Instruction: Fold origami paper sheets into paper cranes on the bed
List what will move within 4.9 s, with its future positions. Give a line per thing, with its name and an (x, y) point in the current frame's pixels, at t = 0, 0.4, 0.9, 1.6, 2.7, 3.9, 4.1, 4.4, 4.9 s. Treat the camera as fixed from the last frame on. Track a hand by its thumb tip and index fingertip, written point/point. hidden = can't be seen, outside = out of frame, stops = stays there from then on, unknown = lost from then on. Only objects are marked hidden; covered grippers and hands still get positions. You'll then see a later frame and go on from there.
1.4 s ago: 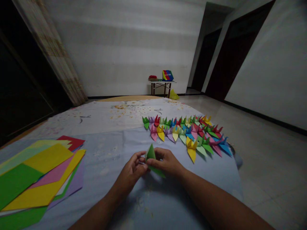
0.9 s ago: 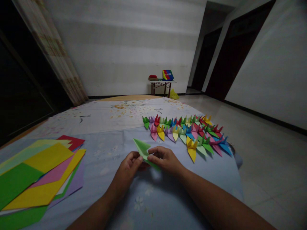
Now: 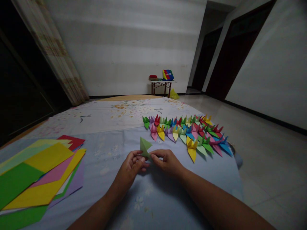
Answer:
light green folded origami paper: (145, 149) (139, 152) (138, 155) (146, 158) (152, 167) (147, 169) (148, 165) (148, 162) (150, 160)
left hand: (145, 157)/(143, 153) (146, 159)/(143, 154) (145, 157)/(144, 154) (148, 162)/(147, 153) (141, 173)/(151, 160) (146, 158)/(146, 155) (146, 158)/(147, 157) (145, 159)/(146, 154) (144, 159)/(145, 153)
right hand: (151, 157)/(146, 158) (150, 158)/(148, 158) (148, 160)/(147, 161) (153, 163)/(147, 148) (157, 161)/(150, 157) (152, 161)/(149, 153) (151, 163)/(149, 151) (153, 162)/(150, 154) (157, 156)/(154, 156)

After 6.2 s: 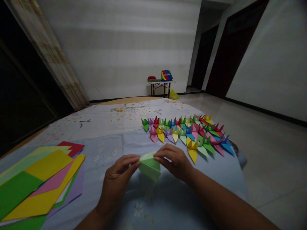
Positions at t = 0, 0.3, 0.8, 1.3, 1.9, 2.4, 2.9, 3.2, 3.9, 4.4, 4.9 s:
light green folded origami paper: (150, 167) (150, 161) (152, 162) (151, 163) (151, 160) (152, 164) (150, 166) (152, 166) (154, 167) (151, 161) (151, 163)
left hand: (139, 164)/(140, 161) (139, 165)/(137, 164) (138, 166)/(134, 168) (139, 165)/(138, 165) (140, 164)/(142, 157) (139, 166)/(139, 167) (141, 167)/(143, 157) (142, 167)/(146, 157) (141, 168)/(148, 157) (141, 169)/(147, 161) (141, 168)/(145, 162)
right hand: (157, 160)/(154, 159) (157, 161)/(155, 158) (161, 162)/(154, 160) (155, 157)/(156, 160) (156, 155)/(155, 158) (155, 157)/(154, 160) (155, 158)/(153, 159) (155, 165)/(147, 156) (155, 162)/(149, 157) (155, 163)/(148, 156) (153, 160)/(150, 152)

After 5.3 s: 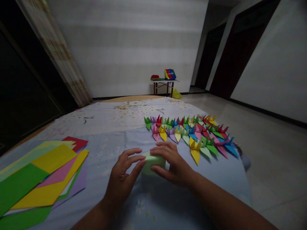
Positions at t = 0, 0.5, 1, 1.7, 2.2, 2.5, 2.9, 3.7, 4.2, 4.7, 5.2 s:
light green folded origami paper: (153, 164) (151, 163) (149, 169) (144, 176) (152, 167) (153, 171) (152, 168) (150, 167) (154, 167) (154, 165) (150, 166)
left hand: (142, 164)/(145, 160) (147, 164)/(145, 154) (148, 162)/(149, 164) (144, 157)/(143, 162) (149, 172)/(151, 159) (156, 182)/(154, 163) unknown
right hand: (155, 170)/(153, 155) (155, 160)/(153, 150) (152, 164)/(152, 163) (150, 164)/(150, 165) (156, 159)/(155, 159) (154, 160)/(149, 156) (154, 160)/(149, 156) (154, 160)/(149, 155) (159, 163)/(153, 158) (163, 159)/(162, 159) (156, 158)/(158, 159)

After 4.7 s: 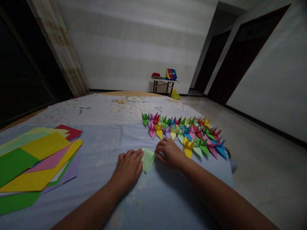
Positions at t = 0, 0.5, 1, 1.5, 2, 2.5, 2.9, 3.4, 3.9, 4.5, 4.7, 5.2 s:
light green folded origami paper: (147, 160) (143, 160) (142, 163) (142, 167) (139, 166) (141, 165) (142, 164) (144, 162) stops
left hand: (141, 163)/(145, 154) (139, 162)/(141, 154) (145, 174)/(140, 160) (147, 176)/(142, 162) (146, 190)/(141, 170) (137, 164)/(137, 163) (141, 174)/(139, 162) (140, 174)/(140, 160) (141, 164)/(141, 156) stops
right hand: (157, 155)/(156, 155) (151, 153)/(152, 155) (150, 158)/(152, 159) (143, 161)/(139, 155) (144, 161)/(140, 154) (145, 159)/(141, 152) (147, 161)/(143, 151) (155, 156)/(151, 150) (152, 159)/(149, 154) stops

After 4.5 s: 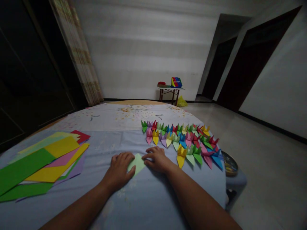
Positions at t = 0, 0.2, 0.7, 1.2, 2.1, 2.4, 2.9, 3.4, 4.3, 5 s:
left hand: (133, 167)/(135, 159) (133, 167)/(135, 158) (133, 168)/(135, 159) (132, 168)/(135, 159) (130, 165)/(134, 158) (130, 167)/(134, 159) (131, 170)/(135, 161) (132, 167)/(136, 161) (133, 167)/(137, 163) (130, 174)/(138, 165)
right hand: (145, 163)/(142, 159) (145, 163)/(142, 159) (145, 163)/(142, 158) (145, 162)/(143, 159) (146, 158)/(143, 154) (147, 158)/(144, 155) (149, 162)/(146, 160) (148, 166)/(139, 162) (144, 171)/(139, 165) (139, 164)/(140, 165)

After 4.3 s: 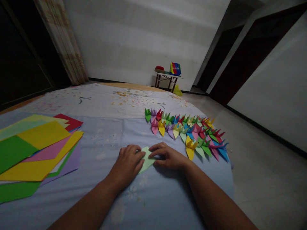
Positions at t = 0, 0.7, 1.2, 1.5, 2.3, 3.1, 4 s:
left hand: (143, 161)/(146, 156) (140, 168)/(148, 158) (139, 170)/(149, 158) (142, 170)/(149, 158) (144, 172)/(150, 170) (142, 174)/(149, 172) (137, 185)/(143, 186)
right hand: (155, 165)/(149, 159) (148, 157)/(149, 157) stops

